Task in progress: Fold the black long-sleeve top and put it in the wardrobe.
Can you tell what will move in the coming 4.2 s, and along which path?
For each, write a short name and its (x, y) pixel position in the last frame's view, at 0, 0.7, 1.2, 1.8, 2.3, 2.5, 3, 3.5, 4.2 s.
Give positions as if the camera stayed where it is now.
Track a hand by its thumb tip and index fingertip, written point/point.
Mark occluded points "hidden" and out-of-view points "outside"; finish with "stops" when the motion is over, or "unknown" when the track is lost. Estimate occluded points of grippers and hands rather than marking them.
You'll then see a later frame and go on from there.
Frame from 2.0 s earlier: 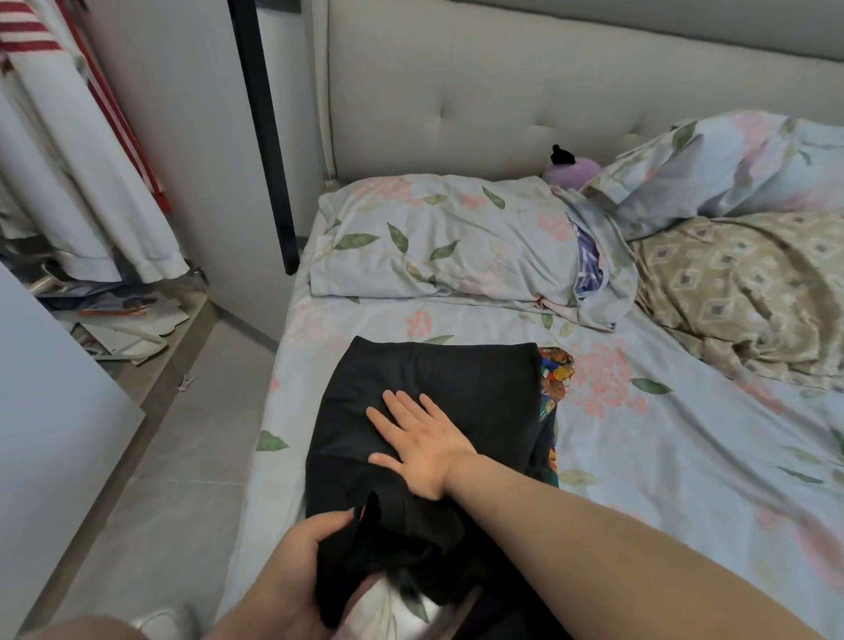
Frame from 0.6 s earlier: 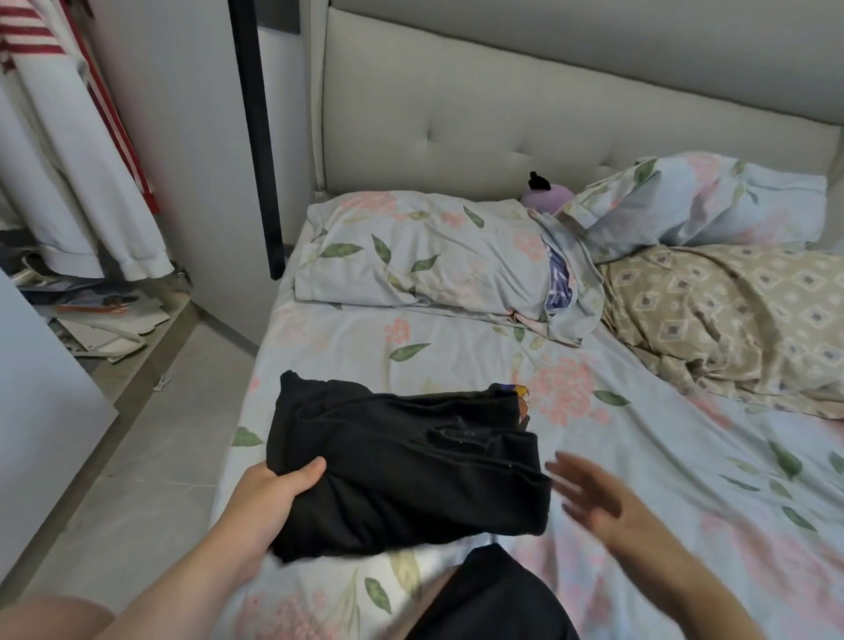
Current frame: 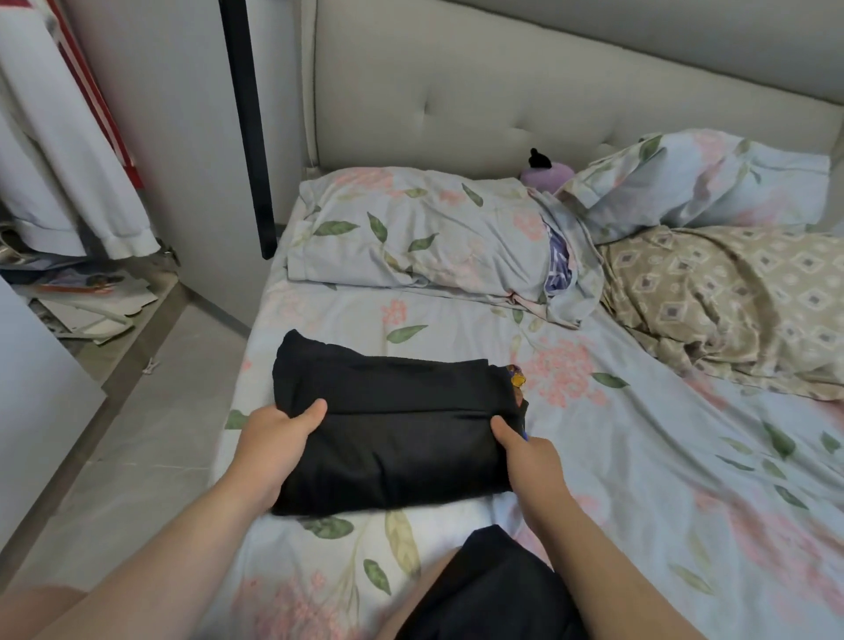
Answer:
black long-sleeve top: (398, 429) (401, 422) (401, 425) (400, 419) (395, 429) (378, 451) (323, 416) (323, 400) outside
left hand: (324, 397)/(317, 416) (413, 445)/(393, 384) (389, 416)/(368, 368) (389, 404)/(366, 361) (338, 417)/(309, 422) (310, 424)/(304, 441) (246, 381)/(252, 396) (257, 366)/(256, 369) outside
right hand: (492, 418)/(493, 449) (429, 419)/(426, 375) (429, 403)/(436, 364) (421, 389)/(436, 355) (463, 398)/(505, 412) (460, 425)/(465, 447) (408, 372)/(412, 394) (400, 366)/(419, 385) outside

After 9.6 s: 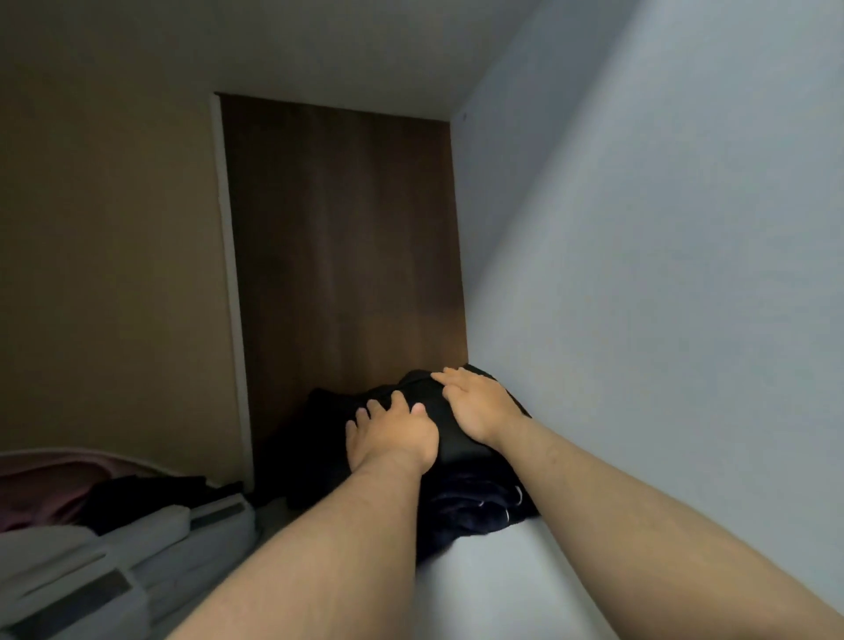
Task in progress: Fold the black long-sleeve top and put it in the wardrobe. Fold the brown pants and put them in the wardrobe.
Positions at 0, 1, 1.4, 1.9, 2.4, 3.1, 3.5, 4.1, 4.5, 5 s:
black long-sleeve top: (409, 409) (391, 398) (392, 440) (392, 440) (392, 440) (392, 440) hidden hidden hidden hidden
left hand: (409, 402)/(388, 390) (408, 410)/(371, 403) (505, 458)/(463, 418) (607, 528)/(580, 504) outside outside unknown
right hand: (451, 384)/(435, 369) (463, 400)/(468, 379) (558, 447)/(552, 408) (770, 577)/(745, 493) outside unknown

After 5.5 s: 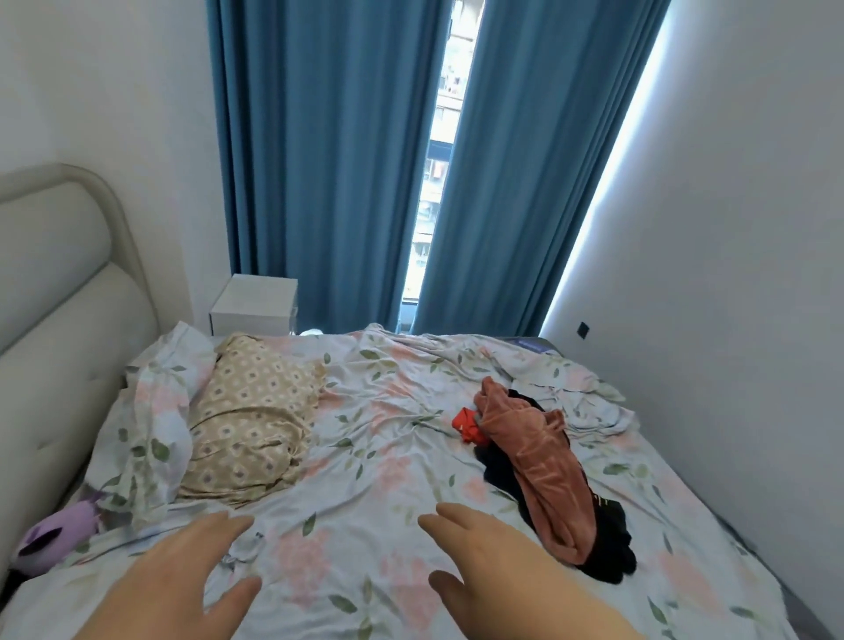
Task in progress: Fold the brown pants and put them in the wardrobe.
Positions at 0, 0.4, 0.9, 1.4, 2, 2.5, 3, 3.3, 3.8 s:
brown fleece pants: (543, 465) (543, 465) (543, 465) (543, 465) (543, 465) (543, 465) (551, 464) (558, 489) (557, 554)
left hand: (273, 547)/(264, 480) (490, 490)/(478, 437) (612, 496)/(593, 461) (621, 510)/(606, 480) (608, 477)/(594, 462) (570, 509)/(573, 510) (554, 506)/(552, 506) (556, 528)/(555, 509) (557, 547)/(560, 534)
right hand: (422, 563)/(408, 501) (619, 535)/(601, 481) (721, 527)/(701, 488) (734, 551)/(717, 519) (657, 492)/(648, 470) (556, 496)/(559, 487) (563, 511)/(563, 515) (566, 563)/(568, 572) (576, 572)/(559, 532)

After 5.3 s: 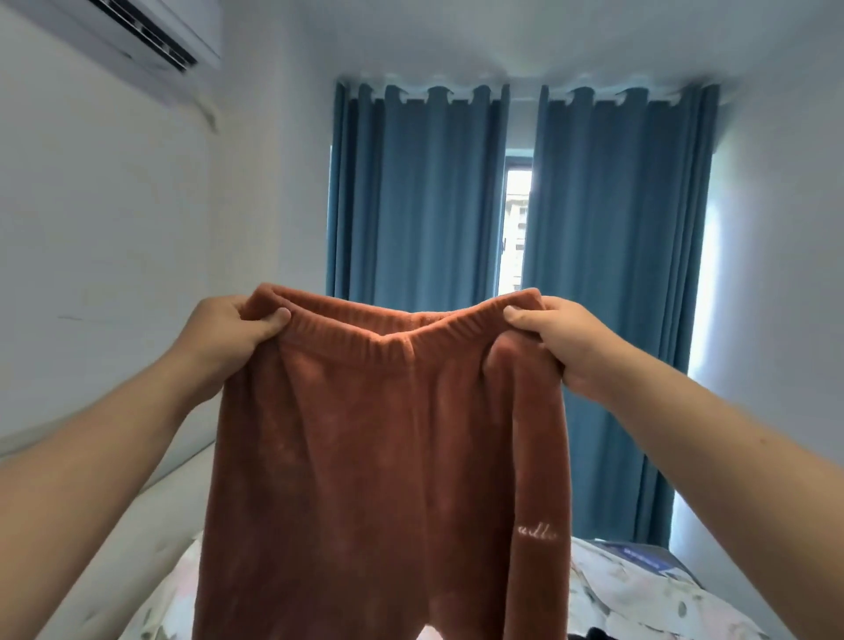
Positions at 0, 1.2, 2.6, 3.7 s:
brown fleece pants: (393, 475) (371, 506) outside outside
left hand: (290, 311)/(290, 314) (243, 319)/(261, 331) outside outside
right hand: (502, 314)/(496, 318) (502, 332)/(487, 344) outside outside

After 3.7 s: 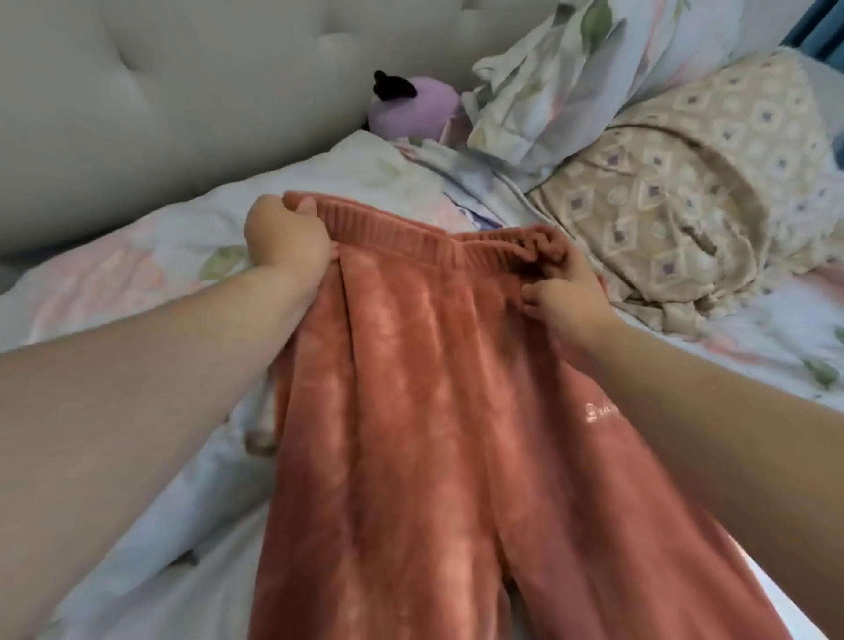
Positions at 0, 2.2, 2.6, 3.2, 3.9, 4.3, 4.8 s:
brown fleece pants: (455, 455) (496, 439) (468, 437) (413, 528) (402, 634) outside outside
left hand: (300, 196)/(301, 210) (590, 317)/(552, 291) (543, 251)/(568, 236) (266, 467)/(268, 434) outside outside unknown

